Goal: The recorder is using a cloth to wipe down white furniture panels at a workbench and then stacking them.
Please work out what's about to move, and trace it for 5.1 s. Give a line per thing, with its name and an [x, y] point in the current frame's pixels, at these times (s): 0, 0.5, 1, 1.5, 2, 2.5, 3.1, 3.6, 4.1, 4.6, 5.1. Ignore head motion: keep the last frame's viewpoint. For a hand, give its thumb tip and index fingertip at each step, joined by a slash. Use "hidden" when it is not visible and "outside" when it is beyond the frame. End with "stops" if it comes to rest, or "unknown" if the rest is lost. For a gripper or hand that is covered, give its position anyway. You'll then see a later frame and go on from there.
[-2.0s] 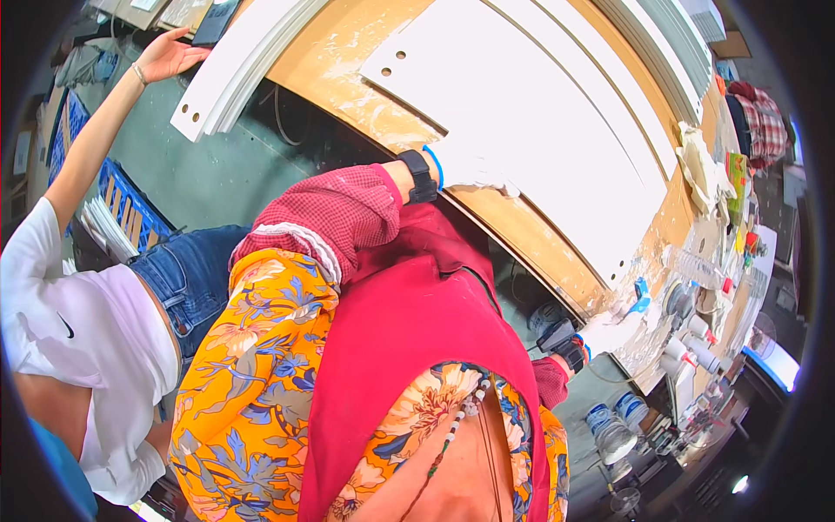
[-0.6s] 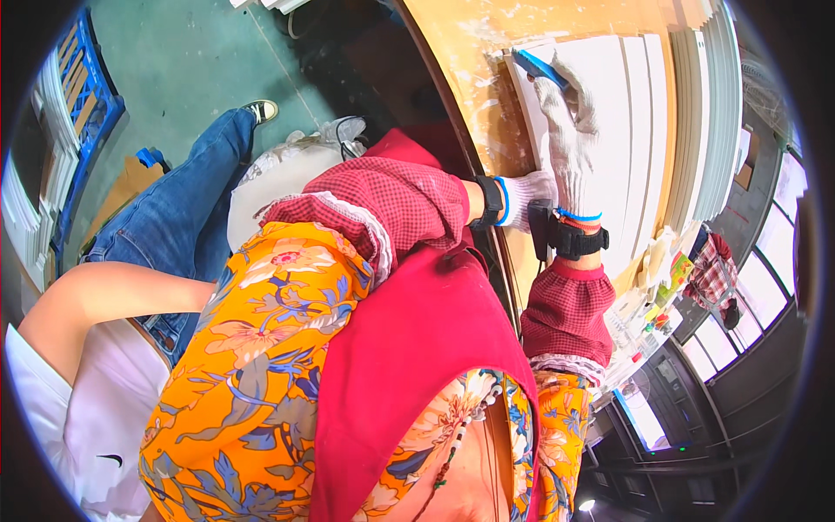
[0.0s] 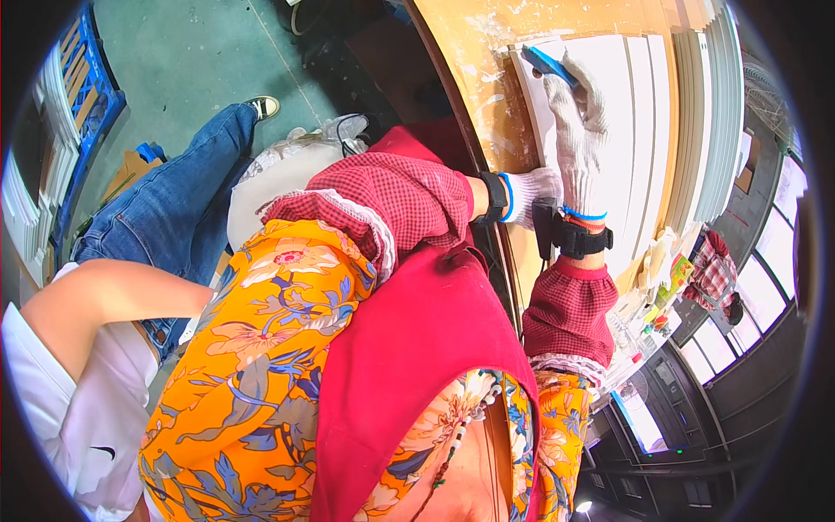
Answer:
small blue sanding block: [549, 65] [548, 62] [568, 70] [602, 65] [592, 55] [591, 50] [560, 58] [545, 60] [556, 69] [607, 65] [592, 51]
left hand: [555, 225]/[555, 212] [551, 221]/[552, 210] [553, 227]/[564, 214] [579, 181]/[572, 202] [574, 184]/[573, 208] [571, 220]/[566, 223] [553, 229]/[555, 217] [558, 223]/[565, 220] [553, 228]/[558, 219] [572, 189]/[571, 209] [552, 235]/[554, 230]
right hand: [547, 82]/[557, 60] [555, 88]/[566, 63] [571, 88]/[584, 69] [607, 83]/[617, 68] [598, 80]/[607, 64] [599, 65]/[605, 54] [571, 75]/[579, 53] [550, 83]/[559, 57] [562, 86]/[574, 65] [610, 86]/[620, 69] [597, 66]/[603, 49]

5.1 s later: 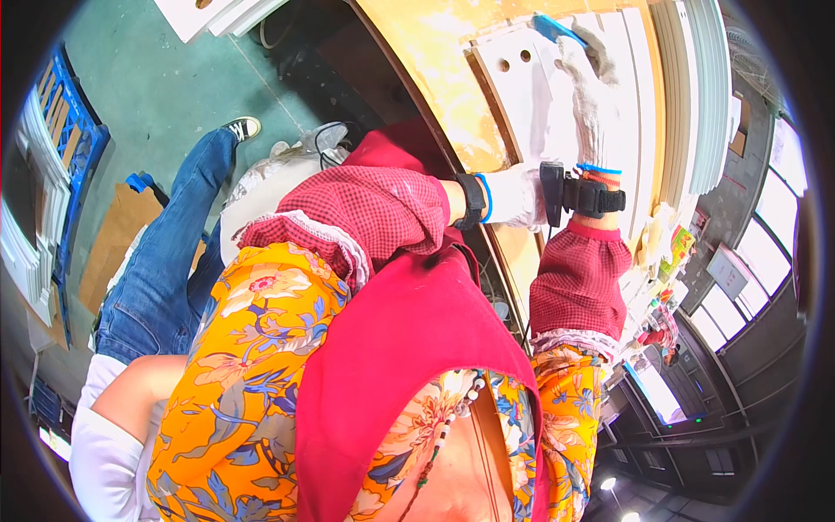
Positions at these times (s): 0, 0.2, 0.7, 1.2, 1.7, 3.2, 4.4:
small blue sanding block: [558, 31] [550, 29] [556, 40] [506, 55] [592, 103] [539, 321] [581, 284]
left hand: [541, 224]/[542, 219] [542, 224]/[539, 218] [551, 219]/[545, 215] [525, 213]/[543, 205] [552, 217]/[558, 208] [519, 246]/[538, 238] [527, 267]/[546, 227]
right hand: [565, 47]/[571, 28] [560, 47]/[568, 29] [561, 63]/[570, 38] [525, 81]/[537, 52] [599, 149]/[614, 133] [536, 330]/[537, 324] [563, 290]/[572, 287]

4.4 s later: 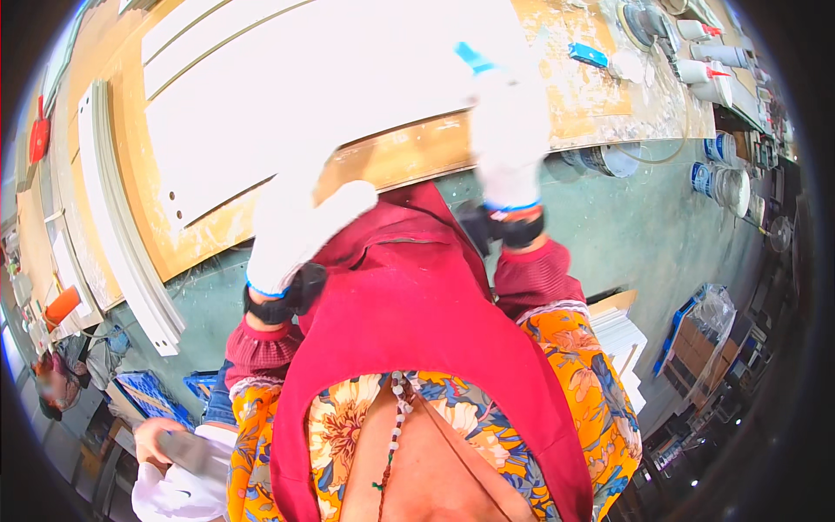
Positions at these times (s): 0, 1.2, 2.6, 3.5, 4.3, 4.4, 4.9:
small blue sanding block: [475, 59] [260, 133] [284, 118] [282, 130] [288, 127] [287, 127] [230, 197]
left hand: [359, 188]/[326, 144] [274, 145]/[281, 119] [297, 124]/[278, 112] [282, 149]/[282, 123] [289, 139]/[284, 115] [289, 140]/[284, 116] [251, 186]/[236, 176]
right hand: [475, 95]/[475, 76] [529, 39]/[543, 33] [557, 100]/[571, 84] [511, 71]/[517, 48] [516, 74]/[519, 56] [513, 75]/[516, 57] [494, 86]/[497, 61]

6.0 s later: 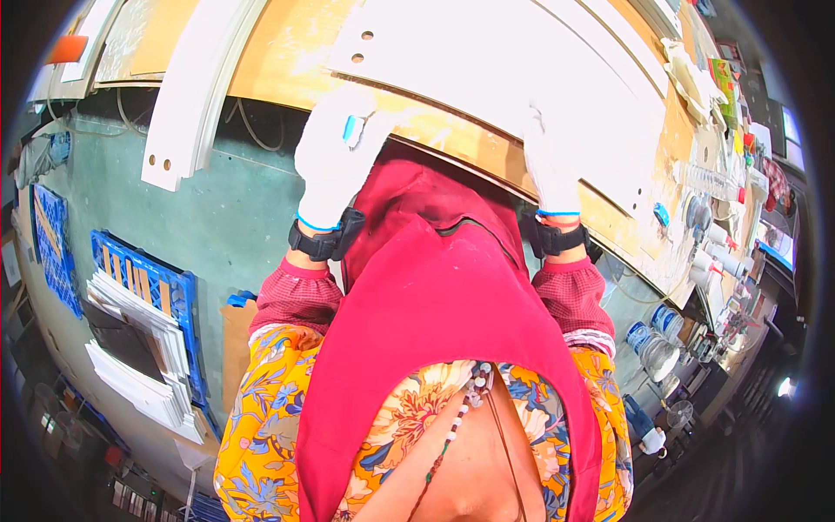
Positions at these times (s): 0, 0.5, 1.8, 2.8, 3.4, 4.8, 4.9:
small blue sanding block: [352, 129] [283, 148] [369, 133] [343, 126] [359, 126] [320, 142] [371, 141]
metal putty scraper: [536, 116] [340, 107] [514, 140] hidden [585, 188] [613, 185] [618, 191]
left hand: [376, 117]/[363, 105] [314, 125]/[292, 112] [399, 127]/[393, 107] [373, 122]/[364, 105] [388, 120]/[381, 102] [351, 130]/[346, 113] [401, 144]/[402, 126]
right hand: [525, 124]/[527, 107] [378, 113]/[363, 91] [492, 160]/[497, 140] [620, 214]/[637, 207] [586, 203]/[595, 192] [593, 199]/[594, 191] [629, 237]/[631, 230]

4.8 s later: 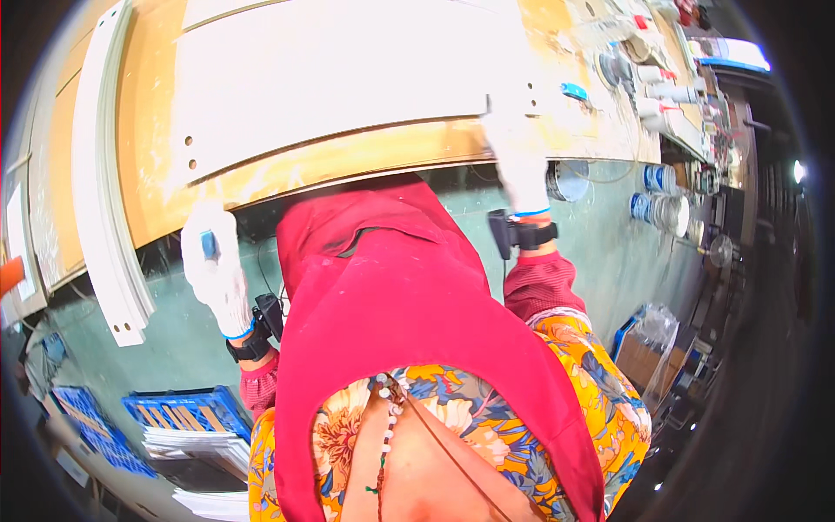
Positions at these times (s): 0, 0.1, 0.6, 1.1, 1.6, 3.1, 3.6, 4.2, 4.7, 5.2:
small blue sanding block: [209, 244] [243, 219] [398, 122] [504, 143] [555, 125] [541, 115] [579, 121] [566, 132] [561, 128] [559, 142]
metal putty scraper: [489, 104] [496, 107] [529, 122] [558, 137] [558, 137] [558, 137] [558, 137] [558, 137] [558, 137] hidden
left hand: [226, 219]/[213, 209] [268, 204]/[260, 189] [419, 149]/[430, 131] [503, 172]/[505, 145] [408, 137]/[381, 86] [408, 132]/[378, 83] [393, 135]/[365, 85] [388, 134]/[380, 129] [389, 133]/[380, 131] [390, 126]/[389, 124]
right hand: [486, 128]/[485, 120] [554, 138]/[553, 130] [549, 131]/[559, 119] [510, 157]/[506, 134] [561, 134]/[566, 122] [547, 122]/[550, 110] [583, 130]/[585, 120] [573, 142]/[577, 132] [565, 134]/[568, 124] [568, 148]/[569, 139]

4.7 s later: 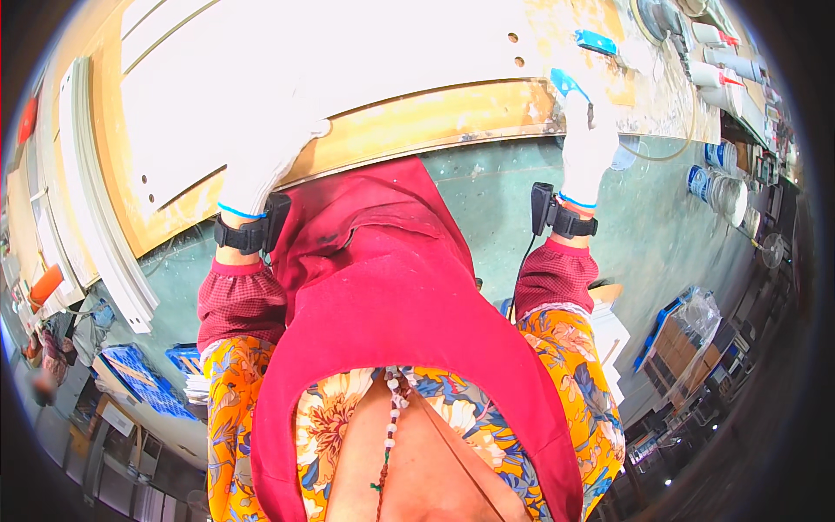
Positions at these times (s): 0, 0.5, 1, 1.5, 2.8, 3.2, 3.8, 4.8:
small blue sanding block: [569, 86] [569, 105] [582, 111] [564, 99] [552, 80] [560, 93] [579, 106] [584, 117]
curved white panel with holes: [320, 91] [320, 91] [293, 110] [108, 177] [76, 263] stops
curved white panel: [303, 52] [303, 52] [303, 52] [303, 52] [317, 92] [311, 112] [320, 107] [320, 107]
left hand: [320, 125]/[314, 123] [319, 118]/[323, 113] [340, 96]/[336, 67] [133, 133]/[91, 125] [145, 186]/[133, 176] [155, 202]/[142, 187] [417, 224]/[414, 196] [347, 158]/[338, 128]
right hand: [574, 96]/[581, 80] [581, 115]/[585, 101] [598, 123]/[599, 102] [580, 108]/[579, 85] [576, 104]/[582, 79] [568, 107]/[577, 85] [586, 111]/[584, 92] [566, 121]/[584, 108]

